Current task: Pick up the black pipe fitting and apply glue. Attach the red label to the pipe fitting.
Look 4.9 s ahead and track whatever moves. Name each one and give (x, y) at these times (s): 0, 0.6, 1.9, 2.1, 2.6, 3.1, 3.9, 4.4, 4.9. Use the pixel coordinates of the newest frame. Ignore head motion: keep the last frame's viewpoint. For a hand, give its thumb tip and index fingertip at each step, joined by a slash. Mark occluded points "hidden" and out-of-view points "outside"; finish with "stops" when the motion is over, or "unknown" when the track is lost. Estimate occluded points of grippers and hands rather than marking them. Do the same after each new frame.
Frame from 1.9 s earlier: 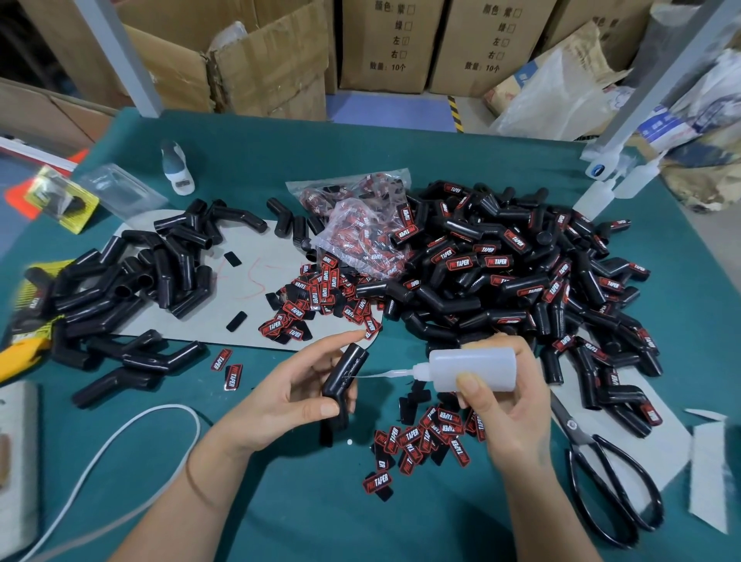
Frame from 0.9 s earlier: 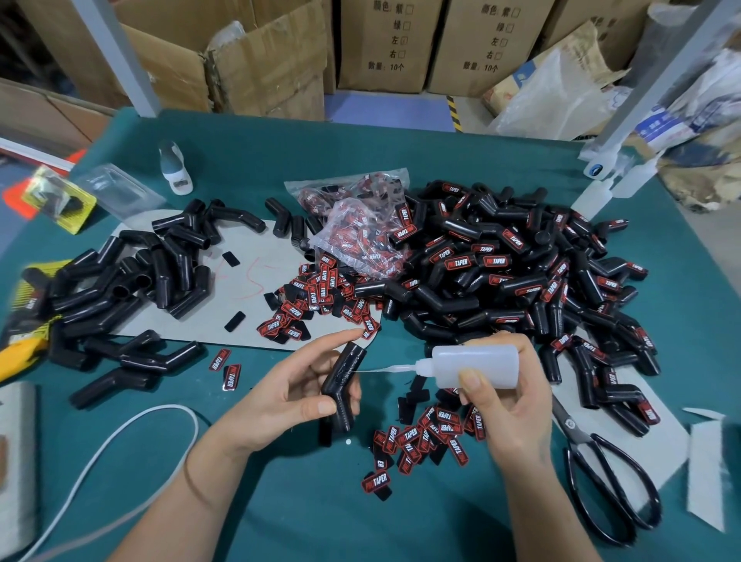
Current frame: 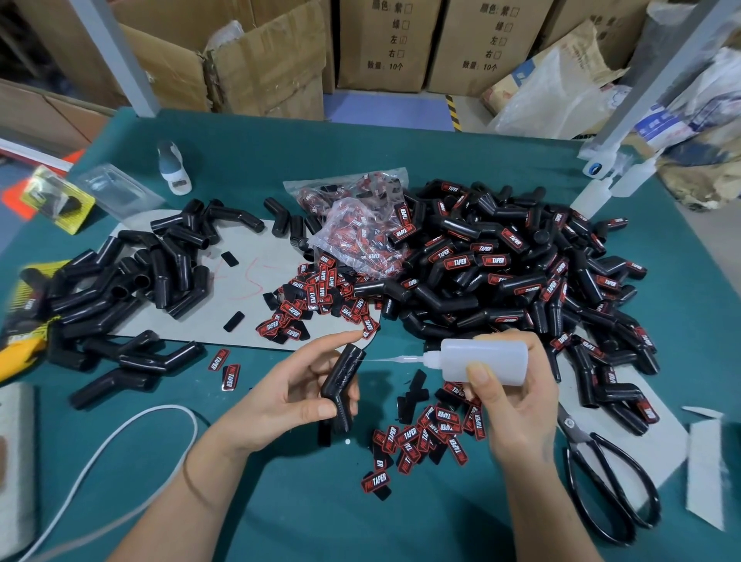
black angled pipe fitting: (339, 385) (339, 384) (277, 310) (290, 308) (304, 322) (322, 344) (308, 343) (319, 361) (323, 366)
white plastic glue bottle: (477, 362) (477, 362) (409, 357) (389, 347) stops
left hand: (342, 391)/(351, 329) (342, 389)/(350, 329) (274, 324)/(279, 290) (274, 316)/(284, 296) (301, 333)/(301, 307) (320, 348)/(319, 317) (298, 343)/(299, 303) (316, 357)/(317, 307) (318, 361)/(320, 310)
right hand: (471, 359)/(483, 344) (474, 357)/(482, 342) (398, 363)/(410, 338) (377, 354)/(394, 335) (383, 358)/(397, 331) (407, 427)/(404, 426) (337, 380)/(344, 374) (343, 385)/(348, 386) (345, 385)/(354, 387)

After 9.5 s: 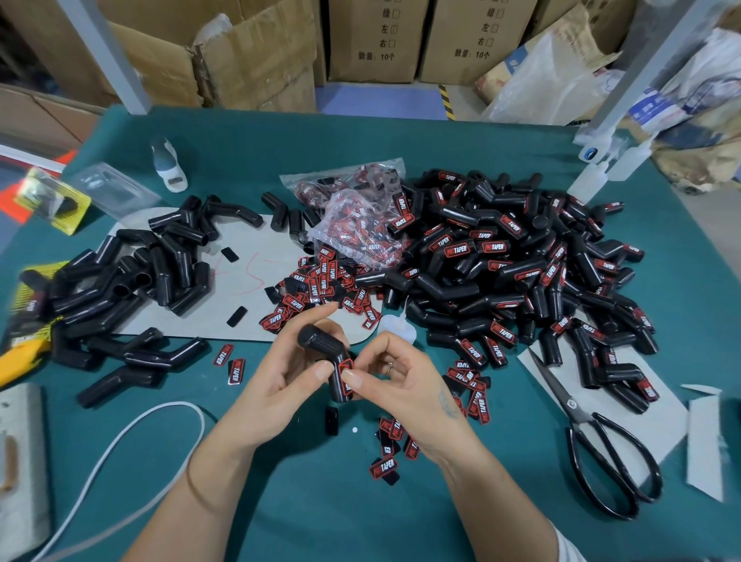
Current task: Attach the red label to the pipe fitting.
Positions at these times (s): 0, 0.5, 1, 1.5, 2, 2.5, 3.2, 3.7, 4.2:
black angled pipe fitting: (333, 357) (299, 331) (326, 344) (325, 348) (322, 349) (325, 347) (328, 348) stops
red label with white lettering: (345, 379) (324, 333) (348, 345) (346, 352) (347, 353) (349, 353) (351, 353) stops
left hand: (329, 353)/(330, 304) (301, 332)/(291, 300) (328, 344)/(328, 319) (330, 350)/(329, 331) (330, 352)/(329, 332) (332, 351)/(331, 331) (336, 352)/(327, 330) (332, 351)/(333, 361) (336, 354)/(342, 356)
right hand: (343, 374)/(357, 372) (368, 349)/(357, 345) (355, 360)/(360, 350) (353, 359)/(363, 363) (353, 360)/(361, 362) (350, 363)/(358, 358) (349, 362)/(356, 362) (347, 364)/(354, 363) (349, 366)/(357, 372)

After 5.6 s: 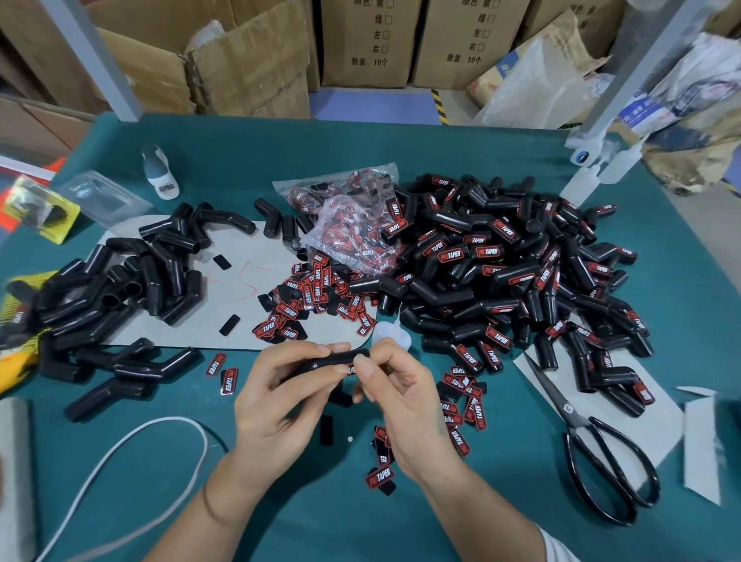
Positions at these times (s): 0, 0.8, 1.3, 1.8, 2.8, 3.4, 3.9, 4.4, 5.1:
left hand: (331, 367)/(342, 359) (340, 368)/(342, 357) (335, 365)/(348, 353) (335, 364)/(345, 346) (334, 366)/(343, 348) (341, 365)/(346, 348) (335, 366)/(347, 350) (327, 359)/(332, 344) (327, 359)/(332, 347)
right hand: (357, 352)/(360, 373) (368, 345)/(364, 391) (351, 360)/(340, 364) (354, 361)/(341, 365) (349, 365)/(342, 368) (356, 367)/(348, 371) (352, 364)/(344, 370) (358, 360)/(348, 363) (352, 353)/(347, 361)

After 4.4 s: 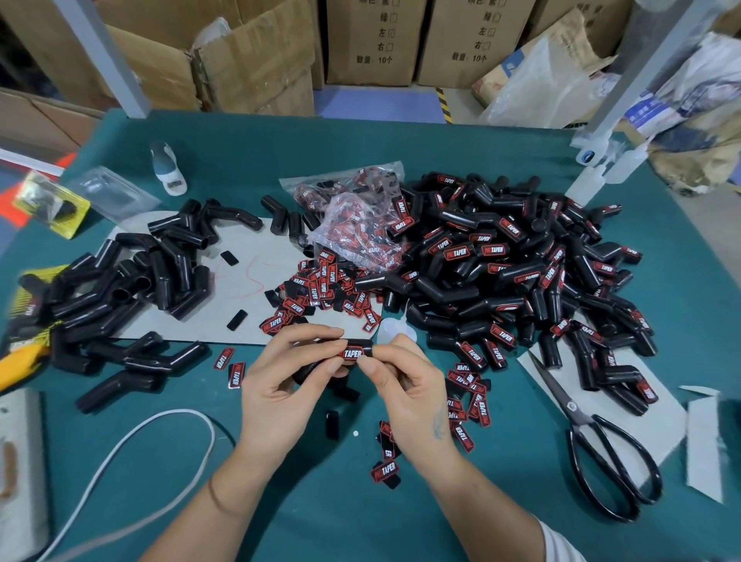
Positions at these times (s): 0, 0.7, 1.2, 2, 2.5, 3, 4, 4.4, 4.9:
right hand: (365, 355)/(355, 358) (360, 348)/(354, 356) (355, 353)/(351, 356) (354, 356)/(349, 359) (356, 355)/(347, 356) (356, 355)/(347, 357) (351, 360)/(353, 358) stops

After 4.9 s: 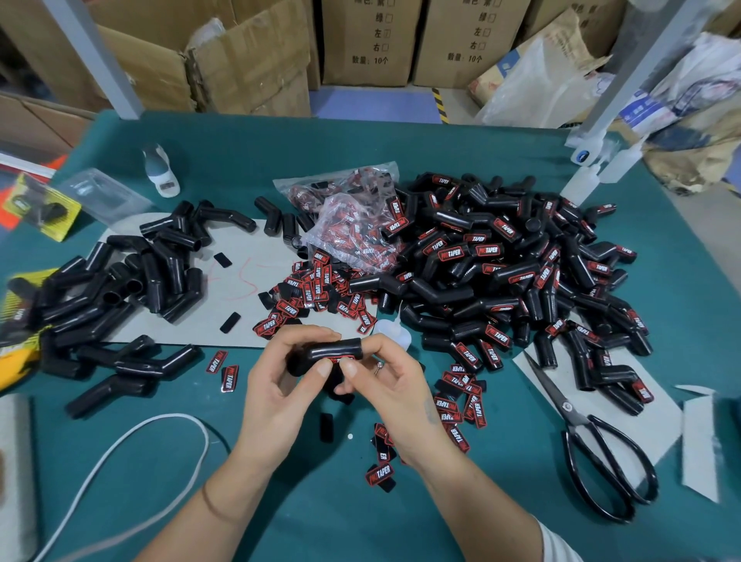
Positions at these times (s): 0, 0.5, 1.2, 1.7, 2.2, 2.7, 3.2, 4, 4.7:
left hand: (327, 358)/(328, 334) (325, 360)/(326, 333) (324, 357)/(323, 330) (321, 357)/(319, 329) (322, 356)/(320, 329) (324, 355)/(314, 332) (319, 357)/(335, 357) (325, 354)/(348, 347) (322, 353)/(340, 345)

